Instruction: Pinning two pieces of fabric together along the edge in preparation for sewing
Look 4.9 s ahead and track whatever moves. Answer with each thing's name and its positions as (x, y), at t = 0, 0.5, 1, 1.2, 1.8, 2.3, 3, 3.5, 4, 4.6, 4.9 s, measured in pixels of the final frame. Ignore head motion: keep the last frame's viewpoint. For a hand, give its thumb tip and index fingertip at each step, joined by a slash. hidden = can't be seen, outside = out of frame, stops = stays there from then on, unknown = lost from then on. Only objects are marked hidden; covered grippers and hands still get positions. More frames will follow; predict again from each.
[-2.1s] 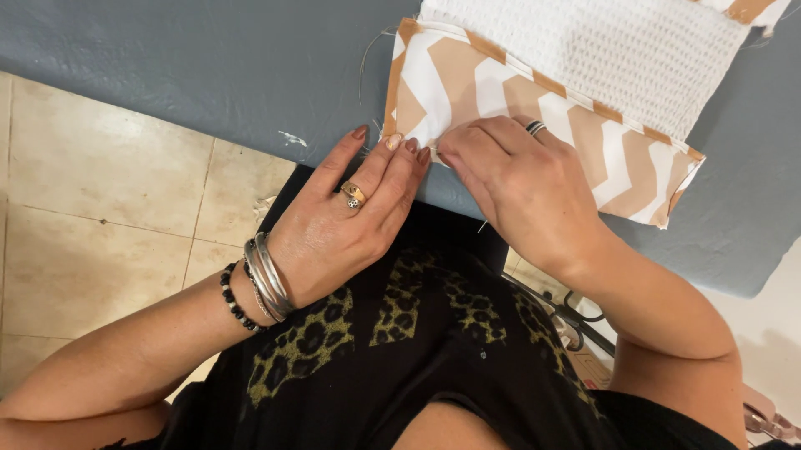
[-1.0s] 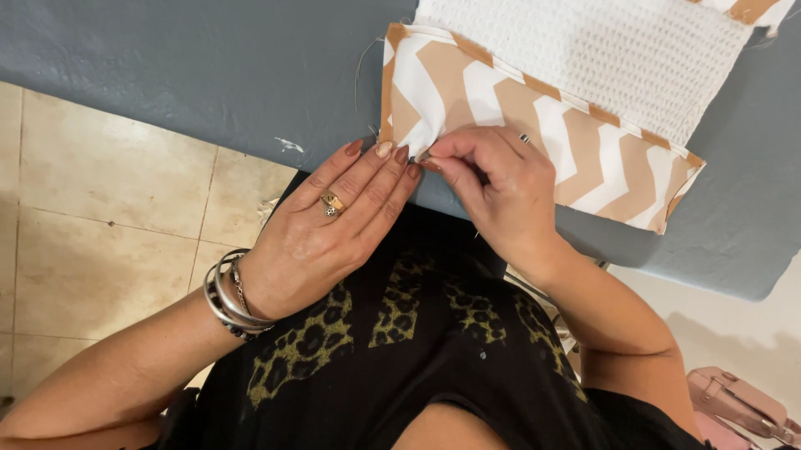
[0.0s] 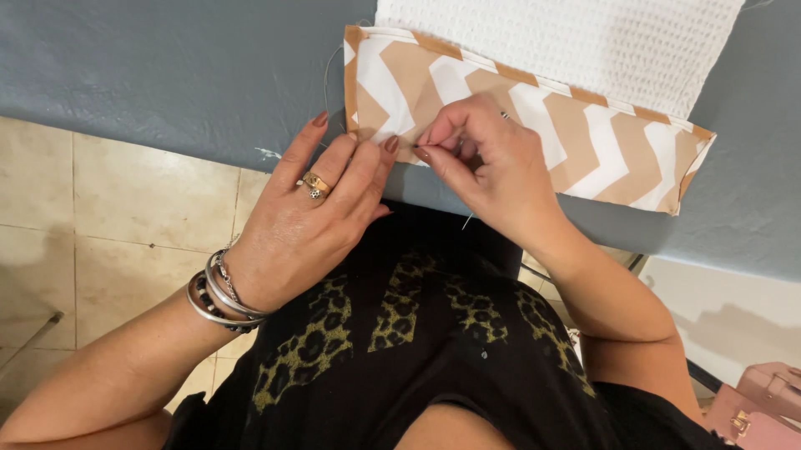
left hand: (391, 197)/(392, 144) (403, 187)/(395, 144) (462, 182)/(475, 159) (461, 170)/(486, 153) (462, 158)/(479, 142) (470, 162)/(480, 154) (518, 176)/(541, 144) (513, 174)/(520, 158) (506, 176)/(511, 169) (528, 165)/(525, 168) (510, 156)/(523, 157)
right hand: (427, 152)/(435, 143) (549, 307)/(564, 325) (682, 339)/(668, 340) (630, 228)/(648, 217) (624, 163)/(619, 164) (659, 150)/(636, 158) (563, 143)/(570, 142) (546, 118)/(558, 66) (508, 74)/(536, 1) (510, 80)/(536, 14) (519, 125)/(545, 99)

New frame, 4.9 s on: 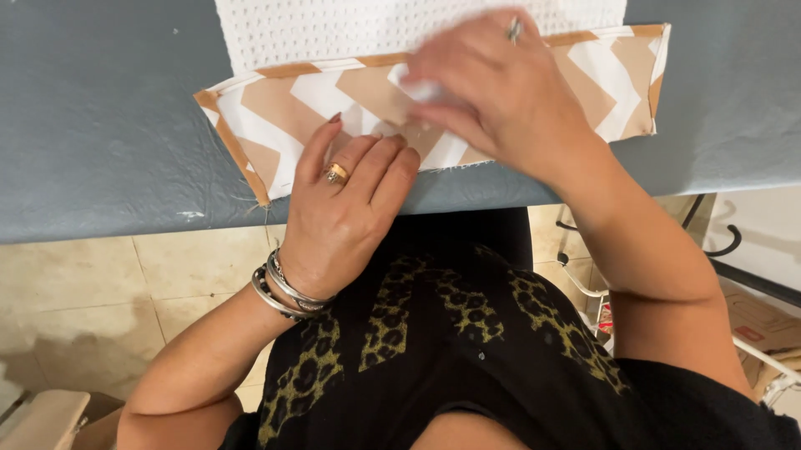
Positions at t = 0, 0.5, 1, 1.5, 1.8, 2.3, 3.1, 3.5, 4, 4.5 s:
tan and white chevron fabric strip: (441, 112) (438, 109) (447, 93) (450, 76) (435, 71) (442, 108) (444, 107) (447, 104) (438, 107) (434, 108)
left hand: (389, 157)/(410, 152) (427, 175)/(421, 177) (427, 173)/(449, 132) (431, 170)/(427, 171) (312, 184)/(339, 157) (297, 191)/(319, 171) (394, 165)/(404, 153) (388, 152)/(399, 150) (388, 185)/(402, 165) (382, 179)/(401, 157)
right hand: (403, 118)/(413, 84) (466, 143)/(462, 118) (440, 91)/(423, 37) (423, 88)/(409, 20) (553, 97)/(547, 47) (625, 112)/(592, 123) (446, 162)/(442, 144) (438, 168)/(443, 143) (422, 147)/(427, 143) (425, 148)/(430, 145)

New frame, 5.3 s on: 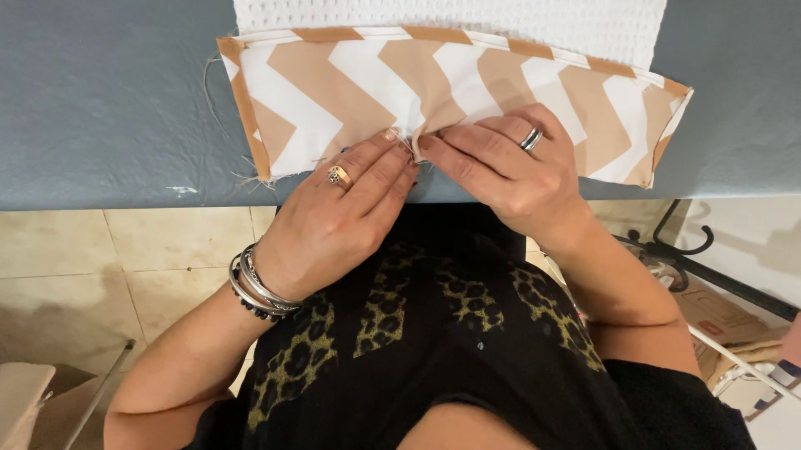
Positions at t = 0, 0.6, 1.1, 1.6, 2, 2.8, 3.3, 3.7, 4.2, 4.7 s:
tan and white chevron fabric strip: (451, 95) (455, 97) (457, 99) (460, 105) (453, 104) (455, 105) (462, 95) (458, 97) (442, 111) (419, 117)
left hand: (398, 182)/(415, 163) (392, 181)/(416, 158) (390, 174)/(412, 154) (397, 166)/(423, 157) (389, 172)/(420, 151) (380, 179)/(423, 151) (382, 170)/(416, 154) (388, 175)/(413, 157) (376, 189)/(404, 165) (398, 187)/(413, 164)
right hand: (453, 133)/(428, 138) (434, 158)/(433, 144) (404, 45)/(428, 44) (411, 51)/(450, 46) (459, 167)/(469, 134) (667, 102)/(687, 110) (696, 55)/(716, 69) (688, 60)/(708, 69) outside outside

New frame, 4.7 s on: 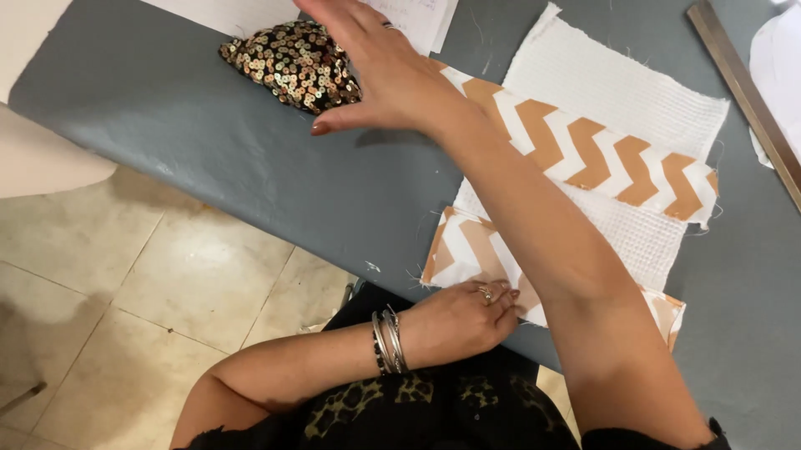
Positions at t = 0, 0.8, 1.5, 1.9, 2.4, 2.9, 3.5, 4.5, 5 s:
tan and white chevron fabric strip: (532, 285) (535, 292) (546, 294) (550, 284) stops
gold sequined pincushion: (298, 67) (344, 154) (340, 166) stops
metal sewing pin: hidden hidden (472, 209) (557, 301) (533, 309) (533, 309) (526, 310) (521, 309) hidden
left hand: (501, 322)/(516, 310) (495, 319)/(505, 313) (499, 316)/(509, 311) (496, 306)/(516, 306) (505, 309)/(524, 305) (502, 310)/(526, 304) (502, 310)/(522, 303) (498, 313)/(519, 307) (481, 308)/(523, 305)
right hand: (317, 132)/(305, 2) (379, 186)/(372, 169) (475, 203)/(478, 204) (563, 300)/(569, 300) (551, 314)/(547, 311) (559, 311)/(543, 308) (540, 308)/(538, 309) (532, 309)/(532, 309) (544, 308)/(535, 305)

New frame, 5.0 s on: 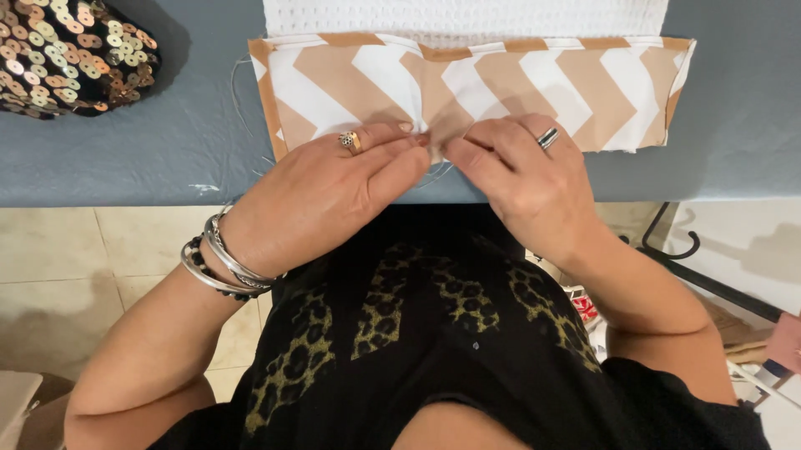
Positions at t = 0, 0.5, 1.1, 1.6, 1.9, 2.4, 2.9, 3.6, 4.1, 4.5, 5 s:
tan and white chevron fabric strip: (469, 98) (471, 98) (471, 96) (472, 99) (474, 100) (491, 103) (516, 104) (491, 102) (488, 101) (484, 100) (490, 100)
left hand: (380, 178)/(425, 154) (376, 177)/(416, 152) (376, 170)/(422, 146) (389, 170)/(430, 135) (378, 177)/(434, 139) (419, 179)/(452, 157) (437, 117)/(477, 92) (529, 207)/(556, 167) (544, 210)/(563, 155) (548, 207)/(561, 156) (604, 158)/(587, 173)
right hand: (465, 141)/(452, 142) (464, 139)/(446, 144) (459, 143)/(451, 146) (445, 146)/(447, 145) (458, 151)/(472, 147) (550, 152)/(568, 128) (578, 137)/(597, 108) (598, 152)/(622, 123) (603, 130)/(611, 127) (654, 101)/(632, 108) (703, 89)/(697, 86)

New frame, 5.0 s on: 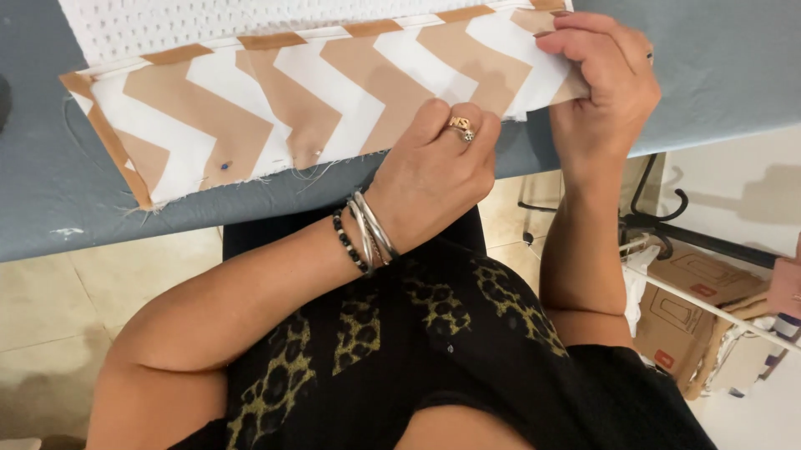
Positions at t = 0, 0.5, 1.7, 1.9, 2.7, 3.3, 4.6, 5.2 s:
left hand: (463, 134)/(460, 153) (476, 142)/(475, 162) (476, 127)/(523, 91) (477, 127)/(523, 92) (485, 147)/(525, 122) (478, 151)/(524, 114) (386, 140)/(398, 126) (404, 151)/(408, 141)
right hand: (556, 43)/(543, 41) (564, 35)/(574, 29) (538, 123)/(537, 117) (540, 124)/(537, 129) (548, 118)/(527, 99) (548, 154)/(533, 136) (479, 113)/(453, 114) (432, 127)/(437, 122)

